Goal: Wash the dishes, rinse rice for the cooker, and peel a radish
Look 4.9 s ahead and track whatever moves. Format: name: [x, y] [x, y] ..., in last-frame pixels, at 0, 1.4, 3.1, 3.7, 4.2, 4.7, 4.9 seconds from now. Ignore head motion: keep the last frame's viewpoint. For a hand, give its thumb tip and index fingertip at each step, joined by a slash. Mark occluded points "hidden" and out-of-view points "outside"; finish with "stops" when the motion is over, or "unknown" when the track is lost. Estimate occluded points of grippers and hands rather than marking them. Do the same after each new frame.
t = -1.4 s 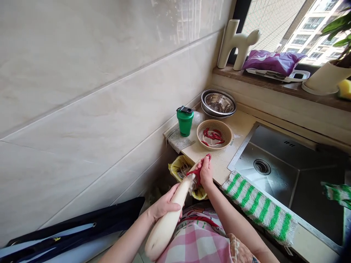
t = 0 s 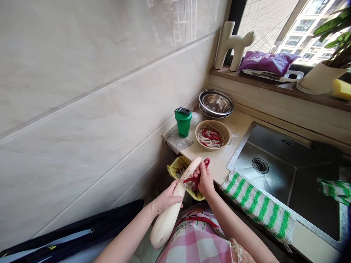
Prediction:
long white radish: [172, 207] [179, 203] [189, 182] [183, 195] [165, 226] [161, 227] [160, 226]
red peeler: [196, 176] [198, 174] [215, 171] [217, 177] [192, 180] [200, 171] [207, 169]
left hand: [184, 198]/[182, 180] [190, 201]/[190, 178] [193, 195]/[194, 170] [193, 197]/[192, 176] [185, 212]/[183, 185] [166, 233]/[174, 207] [165, 231]/[170, 200]
right hand: [202, 162]/[201, 167] [204, 157]/[203, 163] [230, 159]/[223, 164] [223, 165]/[221, 169] [198, 164]/[196, 170] [207, 159]/[205, 165] [215, 160]/[212, 164]

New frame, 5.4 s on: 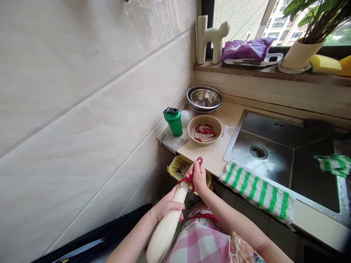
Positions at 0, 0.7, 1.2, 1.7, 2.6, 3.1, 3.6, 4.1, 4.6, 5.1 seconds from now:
long white radish: [168, 224] [161, 222] [169, 224] [171, 222] [162, 214] [176, 181] [177, 177] [171, 174] [164, 173] [170, 174]
red peeler: [191, 175] [206, 165] [202, 165] [198, 169] [205, 165] [188, 176] [187, 175] [182, 168] [175, 165] [179, 166]
left hand: [183, 208]/[183, 185] [174, 217]/[177, 191] [186, 212]/[187, 187] [187, 214]/[188, 188] [172, 219]/[172, 198] [184, 186]/[185, 170] [184, 185]/[185, 172] [179, 180]/[176, 165] [171, 175]/[167, 162] [179, 179]/[173, 164]
right hand: [197, 159]/[195, 165] [215, 154]/[212, 158] [207, 154]/[205, 159] [203, 153]/[202, 160] [210, 152]/[210, 157] [183, 160]/[182, 165] [184, 158]/[180, 165] [190, 177]/[190, 174] [194, 181]/[192, 182] [189, 173]/[189, 173]

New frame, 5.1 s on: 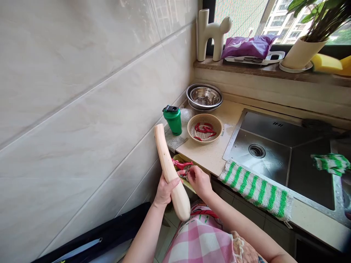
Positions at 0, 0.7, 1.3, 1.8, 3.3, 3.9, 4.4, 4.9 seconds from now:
long white radish: [171, 174] [172, 174] [170, 178] [168, 180] [165, 230] [164, 220] [161, 217] [164, 212]
red peeler: [180, 166] [181, 167] [178, 166] [176, 167] [192, 169] [203, 160] [201, 167] [195, 171]
left hand: [180, 179]/[173, 164] [182, 180]/[175, 163] [174, 176]/[171, 161] [170, 176]/[169, 162] [177, 211]/[181, 188] [177, 211]/[178, 192] [170, 196]/[173, 197] [172, 190]/[175, 184]
right hand: [189, 173]/[189, 173] [186, 178]/[186, 181] [186, 179]/[185, 172] [190, 175]/[191, 178] [193, 160]/[192, 162] [206, 155]/[202, 158] [198, 164]/[198, 166] [191, 171]/[190, 171]

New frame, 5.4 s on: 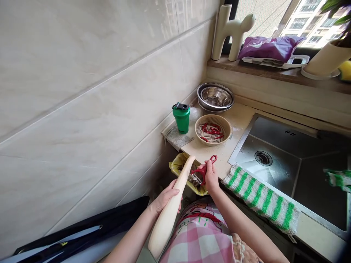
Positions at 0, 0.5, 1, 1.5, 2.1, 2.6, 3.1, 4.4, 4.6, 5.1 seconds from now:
long white radish: [171, 208] [169, 217] [172, 199] [182, 190] [183, 190] [175, 207] [173, 210] [170, 210] [173, 213] [165, 218]
red peeler: [204, 169] [203, 161] [206, 167] [206, 170] [206, 167] [218, 153] [216, 157] [209, 160] [202, 168] [206, 162]
left hand: [180, 189]/[181, 179] [180, 208]/[182, 184] [177, 196]/[182, 180] [185, 192]/[189, 172] [189, 190]/[189, 173] [180, 208]/[185, 183] [179, 209]/[187, 186] [180, 203]/[181, 190] [186, 205]/[186, 193] [180, 213]/[185, 198]
right hand: [210, 160]/[204, 161] [207, 153]/[207, 157] [211, 159]/[210, 161] [210, 161]/[210, 166] [212, 160]/[208, 161] [225, 144]/[224, 146] [221, 147]/[220, 150] [212, 150]/[212, 155] [204, 156]/[204, 161] [209, 154]/[211, 156]

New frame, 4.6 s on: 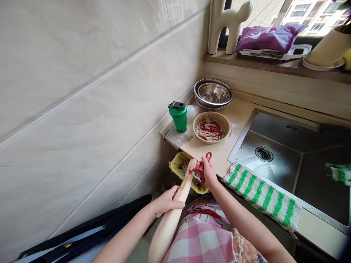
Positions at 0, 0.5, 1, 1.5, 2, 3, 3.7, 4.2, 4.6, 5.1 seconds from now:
long white radish: [172, 215] [164, 220] [165, 218] [168, 220] [166, 219] [169, 216] [166, 214] [165, 213] [158, 212] [180, 193]
red peeler: [201, 168] [205, 161] [206, 160] [203, 165] [205, 165] [208, 161] [202, 163] [203, 159] [199, 173] [203, 174]
left hand: [185, 206]/[185, 194] [178, 215]/[183, 199] [179, 214]/[184, 197] [185, 210]/[190, 189] [182, 212]/[187, 190] [183, 212]/[188, 193] [182, 203]/[185, 190] [180, 205]/[186, 189] [171, 205]/[174, 194] [181, 180]/[189, 178]
right hand: [201, 156]/[203, 161] [208, 153]/[210, 155] [210, 151]/[211, 154] [204, 156]/[206, 159] [206, 156]/[207, 159] [210, 154]/[212, 155] [203, 155]/[205, 157] [207, 150]/[209, 152] [198, 173]/[198, 172] [204, 170]/[205, 170]

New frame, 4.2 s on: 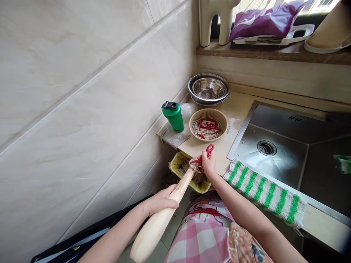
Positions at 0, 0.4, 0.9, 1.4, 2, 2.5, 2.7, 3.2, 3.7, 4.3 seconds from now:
long white radish: [162, 216] [155, 215] [178, 193] [179, 192] [179, 188] [176, 182] [176, 182] [178, 182] [175, 179] [173, 185]
red peeler: [201, 159] [197, 172] [202, 173] [204, 171] [192, 179] [188, 175] [187, 176] [187, 172] [183, 171] [183, 175]
left hand: [177, 207]/[183, 190] [168, 207]/[172, 196] [178, 181]/[187, 178] [181, 184]/[188, 177] [179, 187]/[190, 175] [175, 181]/[182, 164] [175, 181]/[180, 163] [178, 185]/[183, 165] [175, 183]/[178, 163] [174, 186]/[180, 167]
right hand: [205, 149]/[207, 150] [196, 173]/[197, 172] [202, 169]/[203, 169] [204, 163]/[206, 166] [185, 164]/[182, 168] [194, 182]/[196, 180] [192, 179]/[194, 179] [193, 176]/[194, 178] [195, 181]/[195, 183] [192, 171]/[189, 163]

